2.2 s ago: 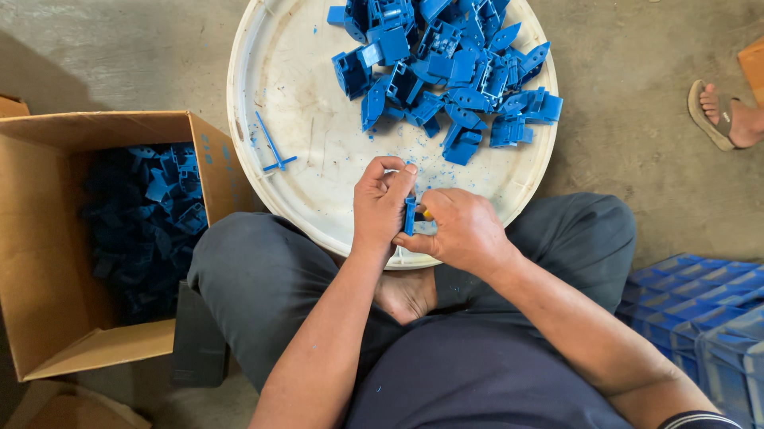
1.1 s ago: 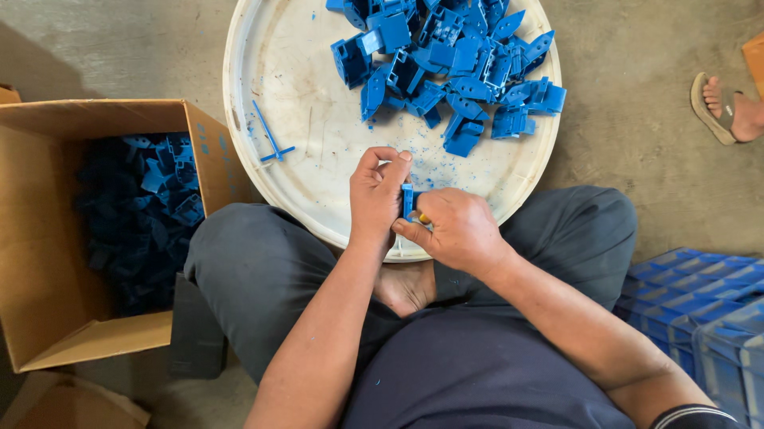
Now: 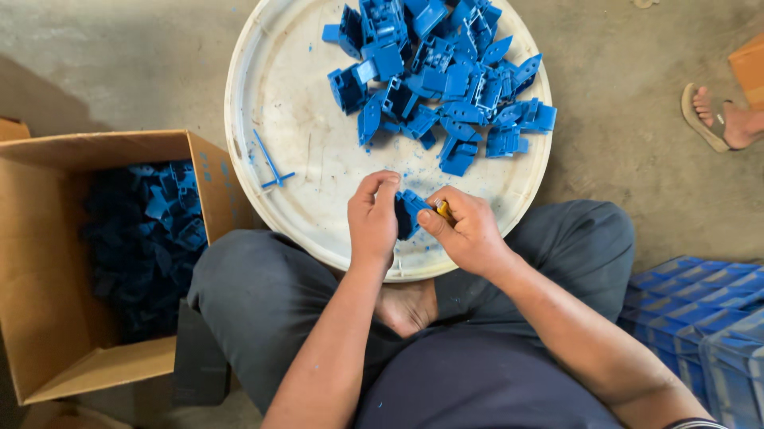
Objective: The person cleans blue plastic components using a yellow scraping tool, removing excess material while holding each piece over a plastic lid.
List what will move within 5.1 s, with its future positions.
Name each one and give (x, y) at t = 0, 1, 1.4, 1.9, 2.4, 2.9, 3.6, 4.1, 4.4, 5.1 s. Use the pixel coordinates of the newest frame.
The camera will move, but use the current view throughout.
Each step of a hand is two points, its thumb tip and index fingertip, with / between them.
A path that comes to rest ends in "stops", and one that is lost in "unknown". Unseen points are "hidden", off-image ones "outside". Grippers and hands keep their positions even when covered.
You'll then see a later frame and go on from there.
blue plastic component: (409, 213) (412, 211) (413, 209) (413, 208) (401, 198) (406, 194) (405, 209) (427, 227) (445, 232) (460, 225)
left hand: (393, 177)/(399, 181) (397, 176)/(403, 208) (399, 175)/(405, 207) (399, 176)/(405, 208) (390, 182)/(397, 191) (408, 197)/(403, 198) (389, 173)/(392, 192) (419, 183)/(418, 202) (444, 184)/(437, 207) (461, 181)/(449, 207)
right hand: (419, 215)/(431, 211) (402, 244)/(436, 208) (399, 240)/(433, 216) (408, 223)/(431, 228) (408, 225)/(431, 214) (404, 220)/(438, 222) (430, 220)/(424, 231) (454, 239)/(448, 232) (474, 240)/(466, 235) (486, 241)/(480, 232)

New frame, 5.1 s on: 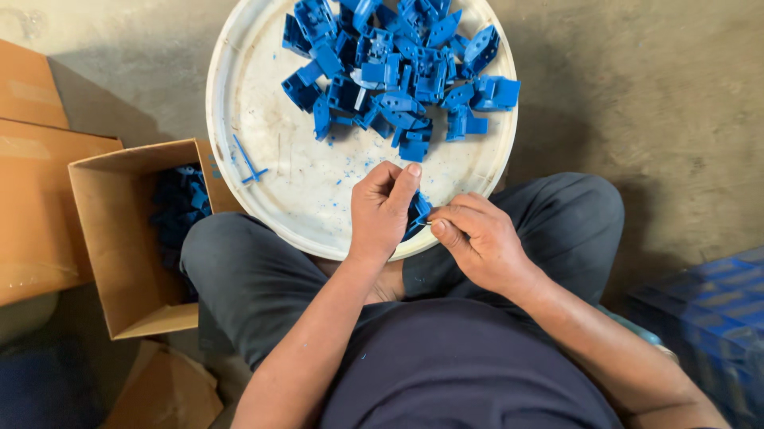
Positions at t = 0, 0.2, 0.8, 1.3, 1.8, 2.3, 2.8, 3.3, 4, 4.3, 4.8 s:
blue plastic component: (418, 212) (416, 216) (415, 209) (391, 197) (385, 195) (385, 198) (379, 198) (379, 195) (384, 196) (389, 197) (392, 191)
yellow scraping knife: hidden hidden (427, 217) (431, 188) (400, 186) (400, 192) (404, 198) (397, 208) (404, 209) (408, 211) (418, 216)
left hand: (414, 170)/(408, 195) (413, 172)/(408, 196) (406, 167)/(400, 195) (382, 162)/(390, 175) (376, 159)/(380, 180) (377, 159)/(380, 182) (372, 159)/(376, 183) (370, 158)/(374, 182) (373, 155)/(377, 177) (380, 154)/(379, 182) (377, 147)/(379, 173)
right hand: (433, 228)/(432, 219) (431, 229)/(429, 220) (422, 218)/(426, 206) (431, 191)/(424, 178) (374, 229)/(402, 190) (377, 237)/(407, 195) (382, 232)/(406, 195) (375, 229)/(402, 209) (379, 229)/(404, 213) (379, 232)/(411, 213) (388, 231)/(422, 218)

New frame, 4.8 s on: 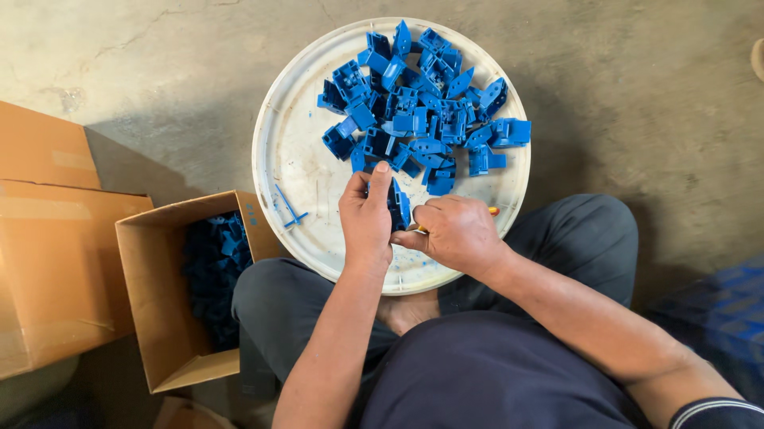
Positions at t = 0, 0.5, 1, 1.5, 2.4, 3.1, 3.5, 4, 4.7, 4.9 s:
yellow scraping knife: (424, 228) (428, 214) (425, 218) (419, 216) (432, 214) (426, 227) (420, 234) (423, 223) stops
left hand: (381, 167)/(385, 191) (357, 173)/(373, 188) (360, 174)/(374, 196) (379, 176)/(384, 193) (382, 185)/(382, 188) (381, 184)/(383, 194) (370, 181)/(377, 190) (369, 184)/(378, 195) (381, 180)/(383, 193) (383, 180)/(384, 193)
right hand: (396, 244)/(428, 230) (399, 225)/(431, 226) (396, 245)/(419, 223) (389, 244)/(420, 221) (402, 238)/(423, 219) (404, 245)/(429, 228) stops

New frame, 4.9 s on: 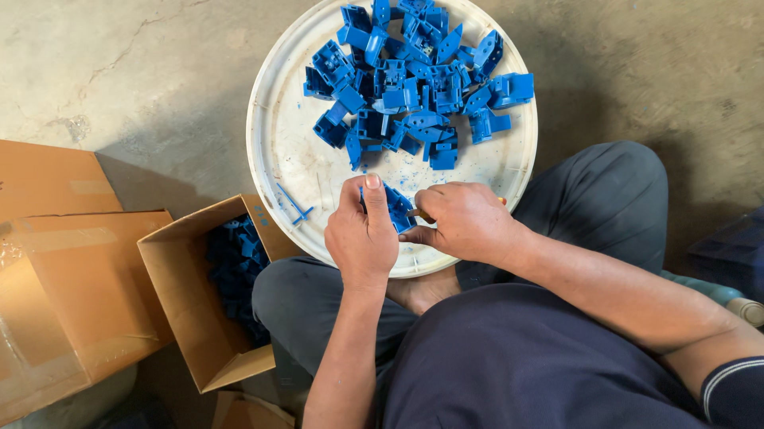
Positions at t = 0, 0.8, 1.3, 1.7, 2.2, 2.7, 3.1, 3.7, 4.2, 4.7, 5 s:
blue plastic component: (398, 209) (395, 206) (385, 206) (405, 219) (403, 197) (360, 207) (380, 209) (380, 207) (381, 209) (381, 206) (376, 200)
yellow scraping knife: (425, 214) (429, 222) (432, 205) (445, 195) (440, 217) (445, 232) (416, 220) (414, 219) (408, 236) (414, 226) (409, 228)
left hand: (373, 178)/(380, 188) (365, 179)/(378, 187) (354, 189)/(371, 181) (385, 197)/(387, 186) (367, 189)/(390, 190) (335, 194)/(336, 199) (360, 186)/(356, 197) (358, 185)/(356, 192) (361, 186)/(358, 196) (358, 185)/(357, 193) (356, 180)/(353, 176)
right hand: (405, 241)/(428, 216) (406, 244)/(438, 229) (404, 236)/(418, 212) (418, 187)/(417, 190) (406, 196)/(409, 187) (451, 256)/(429, 247) (427, 234)/(418, 215) (423, 236)/(415, 221) (424, 249)/(413, 227) (424, 240)/(418, 220) (425, 246)/(402, 208)

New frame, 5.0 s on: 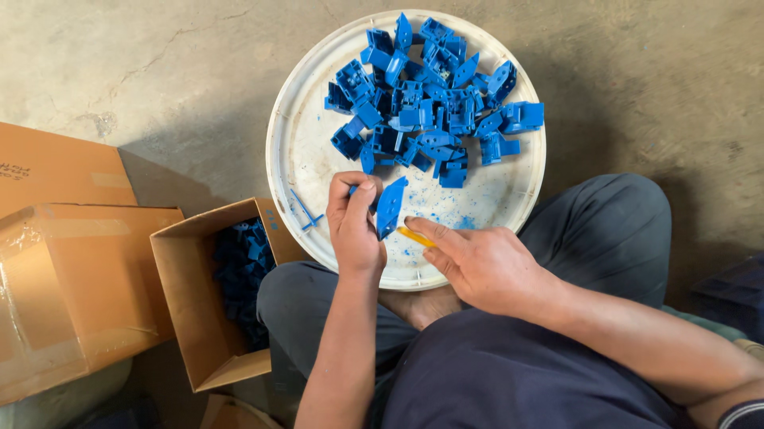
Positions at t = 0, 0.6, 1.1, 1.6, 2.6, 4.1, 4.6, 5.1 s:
yellow scraping knife: (418, 237) (426, 225) (426, 228) (432, 241) (412, 219) (443, 195) (431, 192) (425, 227)
left hand: (371, 187)/(369, 183) (367, 189)/(365, 196) (373, 199)/(370, 205) (373, 197)/(371, 204) (369, 194)/(369, 202) (381, 195)/(383, 197) (403, 221)/(384, 180) (413, 251)/(401, 204)
right hand: (431, 255)/(413, 217) (441, 242)/(425, 211) (436, 244)/(418, 221) (435, 254)/(417, 227) (450, 241)/(413, 219) (430, 216)/(432, 202) (425, 197)/(421, 203) (432, 233)/(429, 218)

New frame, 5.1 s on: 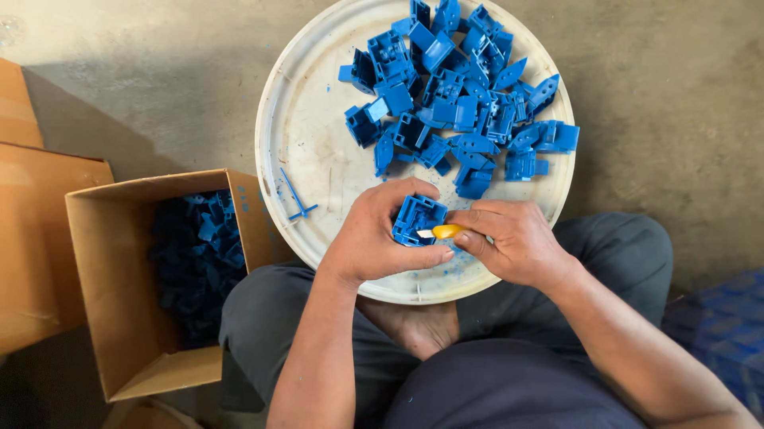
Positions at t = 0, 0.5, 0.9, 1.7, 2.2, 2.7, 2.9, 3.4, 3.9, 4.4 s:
yellow scraping knife: (445, 231) (443, 234) (446, 234) (441, 221) (439, 208) (450, 222) (450, 222) (448, 216) stops
left hand: (446, 260)/(435, 204) (447, 259)/(442, 211) (463, 250)/(444, 207) (465, 235)/(437, 198) (470, 222)/(430, 190) (459, 239)/(437, 197) (458, 243)/(438, 195) (463, 236)/(437, 193) (442, 222)/(437, 187) (440, 225)/(442, 189)
right hand: (455, 239)/(450, 221) (450, 243)/(455, 226) (459, 242)/(456, 222) (459, 232)/(451, 211) (459, 224)/(451, 205) (456, 234)/(452, 215) (455, 235)/(452, 216) (458, 229)/(455, 209) (462, 220)/(461, 213) (461, 219)/(462, 213)

